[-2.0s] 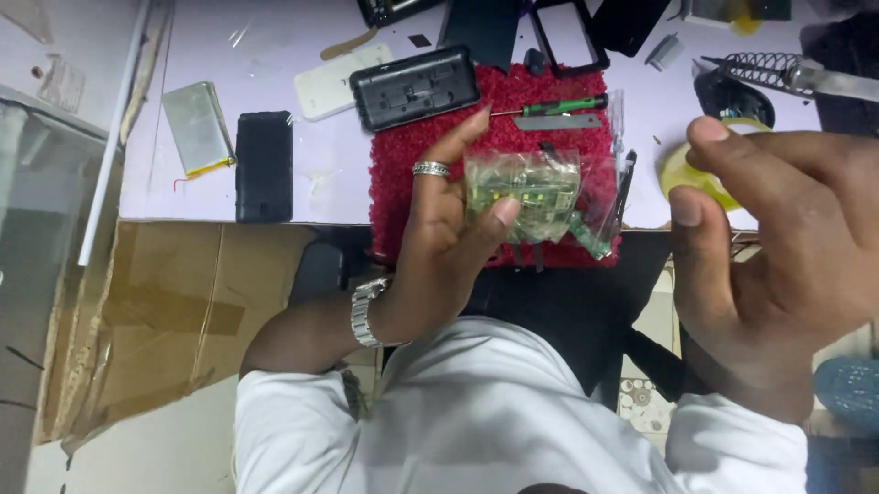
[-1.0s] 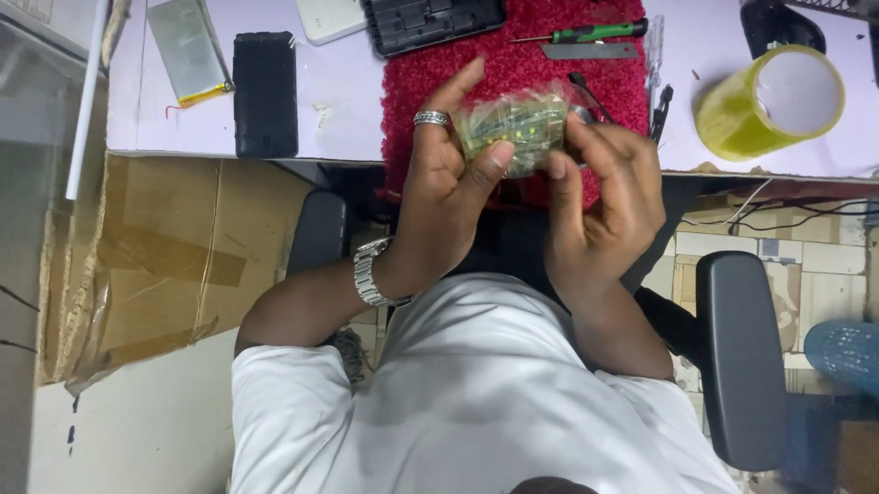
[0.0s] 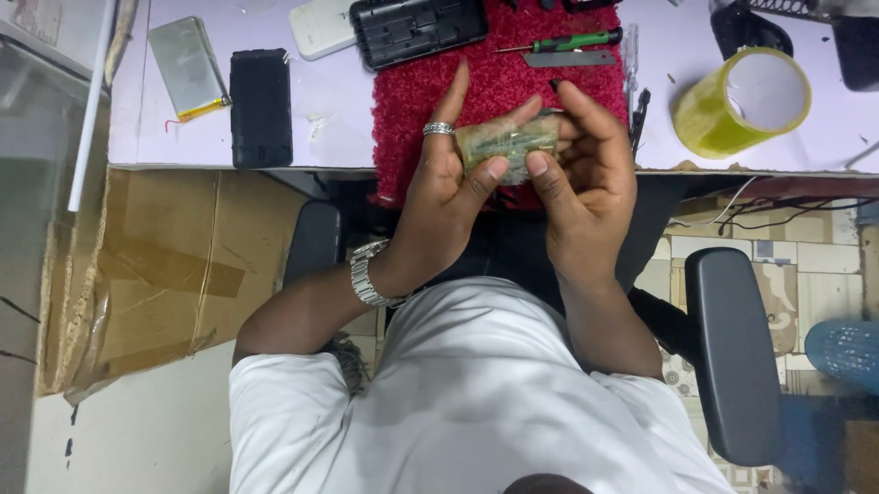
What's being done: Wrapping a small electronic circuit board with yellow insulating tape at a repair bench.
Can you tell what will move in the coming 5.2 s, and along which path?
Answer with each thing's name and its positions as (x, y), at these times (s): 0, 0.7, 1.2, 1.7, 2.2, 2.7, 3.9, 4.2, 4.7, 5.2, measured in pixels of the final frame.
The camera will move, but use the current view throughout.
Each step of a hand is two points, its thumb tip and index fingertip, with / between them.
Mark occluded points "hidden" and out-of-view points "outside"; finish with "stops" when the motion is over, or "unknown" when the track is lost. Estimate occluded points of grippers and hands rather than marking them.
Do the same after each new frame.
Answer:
tape-wrapped green circuit board: (508, 147) (493, 131) (494, 141) (468, 117) (470, 122) (463, 120) (470, 121) (469, 128) (463, 146) (463, 156)
left hand: (502, 163)/(463, 67) (483, 144)/(471, 58) (502, 155)/(501, 71) (441, 130)/(473, 47) (460, 147)/(470, 59) (446, 145)/(470, 65) (429, 155)/(463, 61) (423, 158)/(470, 80) (430, 188)/(445, 91) (434, 196)/(440, 74)
right hand: (532, 157)/(571, 89) (560, 144)/(546, 129) (521, 158)/(531, 152) (505, 199)/(509, 182) (500, 173)/(510, 173) (499, 172)/(508, 181) (470, 182)/(484, 186) (472, 187)/(486, 196) (471, 201)/(485, 203) (470, 203)/(486, 206)

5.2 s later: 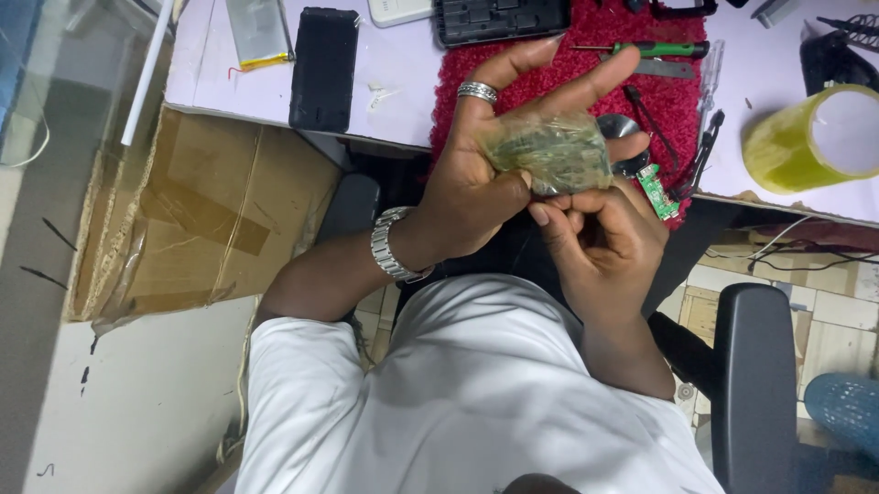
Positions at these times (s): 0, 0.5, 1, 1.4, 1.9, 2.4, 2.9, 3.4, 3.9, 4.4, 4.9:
tape-wrapped green circuit board: (552, 152) (560, 144) (565, 144) (570, 152) (574, 148) (585, 156) (578, 165) (578, 166) (569, 167) (580, 145) (516, 189)
left hand: (532, 190)/(561, 64) (571, 170)/(560, 64) (556, 168)/(535, 65) (560, 171)/(540, 65) (562, 165)/(527, 44) (572, 175)/(552, 55) (570, 159)/(542, 49) (569, 166)/(543, 39) (568, 158)/(544, 38) (565, 155)/(563, 51) (526, 171)/(533, 87)
right hand: (539, 201)/(554, 207) (574, 196)/(573, 203) (601, 164)/(626, 137) (578, 168)/(597, 166) (619, 171)/(613, 141) (606, 160)/(618, 141) (583, 171)/(600, 153) (626, 150)/(620, 150) (605, 151)/(615, 153) (598, 156)/(634, 140) (528, 196)/(541, 191)

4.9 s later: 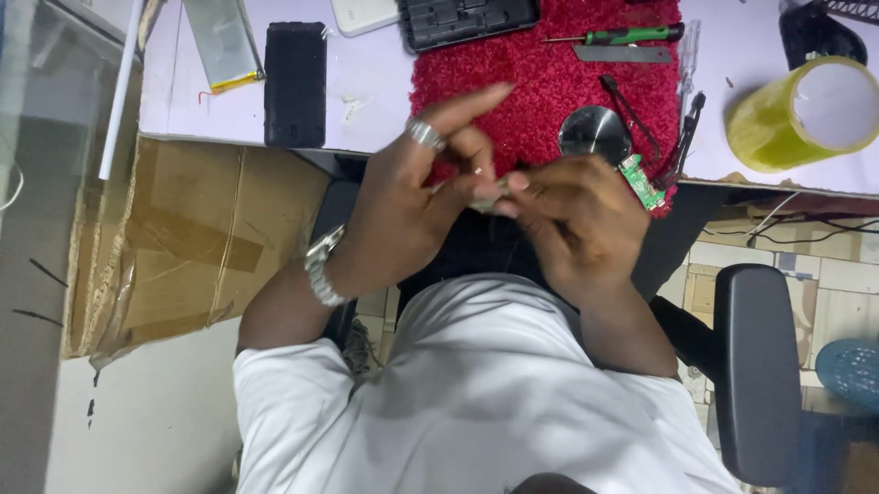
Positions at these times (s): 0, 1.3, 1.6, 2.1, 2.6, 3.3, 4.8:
tape-wrapped green circuit board: (489, 195) (503, 217) (512, 125) (508, 88) (500, 108) (492, 22) (536, 123)
grey utility knife blade: (622, 54) (622, 54) (616, 53) (653, 52) (508, 80) (808, 44) (553, 92)
left hand: (496, 176)/(497, 90) (471, 198)/(470, 145) (470, 137)/(444, 67) (481, 97)/(474, 53) (498, 109)/(476, 50) (459, 18)/(440, 16) (537, 71)/outside
right hand: (503, 200)/(515, 194) (675, 87)/(665, 65) (652, 57)/(653, 59) (688, 77)/(691, 64) (520, 131)/(534, 95) (757, 116)/(751, 86) (555, 117)/(564, 117)

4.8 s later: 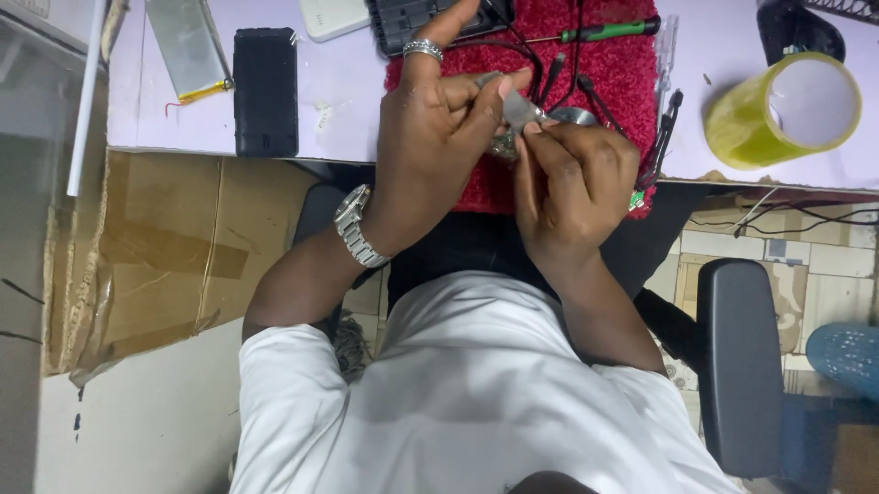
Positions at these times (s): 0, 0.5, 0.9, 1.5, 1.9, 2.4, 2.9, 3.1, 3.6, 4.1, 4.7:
tape-wrapped green circuit board: (505, 134) (506, 139) (523, 152) (507, 128) (507, 128) (507, 128) (507, 128) (515, 115) (523, 115) (503, 106) (515, 102)
grey utility knife blade: (518, 106) (512, 112) (529, 140) (469, 147) (363, 60) (403, 114) (646, 169) (670, 155) (537, 123) (529, 121) (506, 121)
small scrap of clear tape: hidden hidden (549, 129) (619, 106) (524, 131) (435, 155) (435, 155) (435, 155) hidden hidden hidden
left hand: (503, 82)/(472, 4) (502, 80)/(465, 17) (506, 100)/(477, 25) (426, 107)/outside (272, 40)/(177, 0) (376, 91)/(349, 54) (541, 195)/(533, 105) (528, 157)/(557, 130) (492, 132)/(464, 69) (490, 124)/(451, 60) (489, 127)/(460, 72)
right hand: (523, 129)/(531, 130) (533, 140)/(535, 143) (575, 131)/(575, 137) (646, 113)/(647, 125) (435, 160)/(440, 183) (437, 228)/(435, 214) (599, 184)/(573, 189) (621, 184)/(570, 170) (541, 172)/(549, 133) (536, 168)/(557, 134) (514, 176)/(532, 145)

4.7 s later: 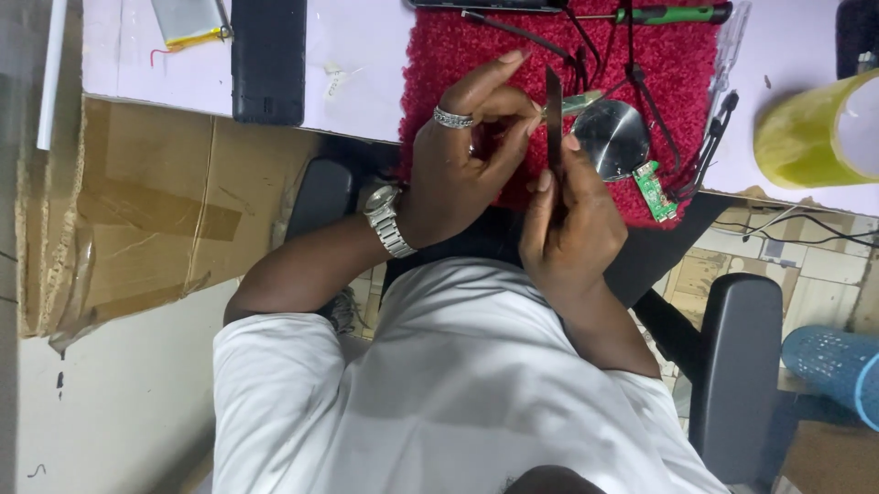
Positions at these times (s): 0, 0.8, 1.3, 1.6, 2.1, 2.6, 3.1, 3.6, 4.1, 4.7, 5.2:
grey utility knife blade: (554, 118) (549, 108) (547, 90) (544, 94) (545, 111) (545, 107) (539, 109) (590, 146) (553, 135) (547, 121) (542, 110)
left hand: (532, 122)/(512, 58) (530, 116)/(503, 44) (527, 113)/(505, 40) (524, 108)/(497, 33) (527, 106)/(501, 31) (524, 110)/(497, 38) (522, 102)/(505, 31) (535, 119)/(517, 36) (536, 117)/(520, 43) (528, 104)/(507, 33) (532, 106)/(508, 37)
right hand: (549, 178)/(575, 147) (552, 162)/(563, 136) (554, 159)/(551, 140) (549, 162)/(558, 129) (554, 165)/(556, 133) (550, 165)/(557, 131) (548, 160)/(557, 127) (574, 200)/(608, 184) (556, 186)/(563, 170) (546, 175)/(548, 184) (542, 171)/(543, 171)

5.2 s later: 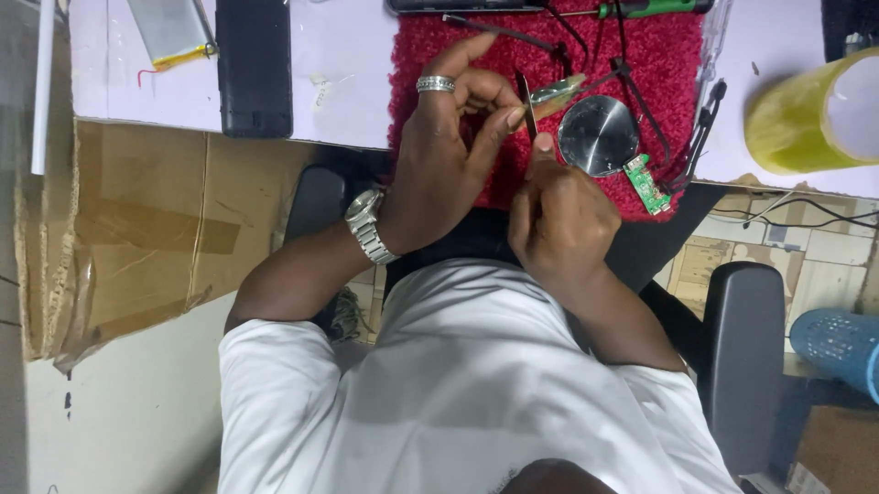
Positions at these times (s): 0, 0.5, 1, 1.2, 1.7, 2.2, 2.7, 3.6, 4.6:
tape-wrapped green circuit board: (555, 97) (564, 114) (552, 95) (549, 95) (548, 93) (552, 93) (546, 89) (552, 93) (573, 94)
grey utility knife blade: (527, 111) (534, 122) (522, 107) (517, 98) (524, 117) (518, 98) (525, 125) (517, 97) (537, 125)
left hand: (516, 108)/(488, 41) (521, 114)/(491, 46) (517, 136)/(522, 87) (503, 116)/(498, 58) (503, 108)/(496, 53) (505, 109)/(488, 51) (501, 107)/(488, 44) (512, 121)/(503, 66) (525, 123)/(528, 55)
right hand: (531, 172)/(532, 171) (531, 166)/(536, 195) (523, 160)/(528, 143) (528, 165)/(531, 126) (534, 185)/(535, 150) (539, 159)/(530, 155) (528, 172)/(530, 172) (534, 168)/(531, 148) (543, 153)/(563, 127)

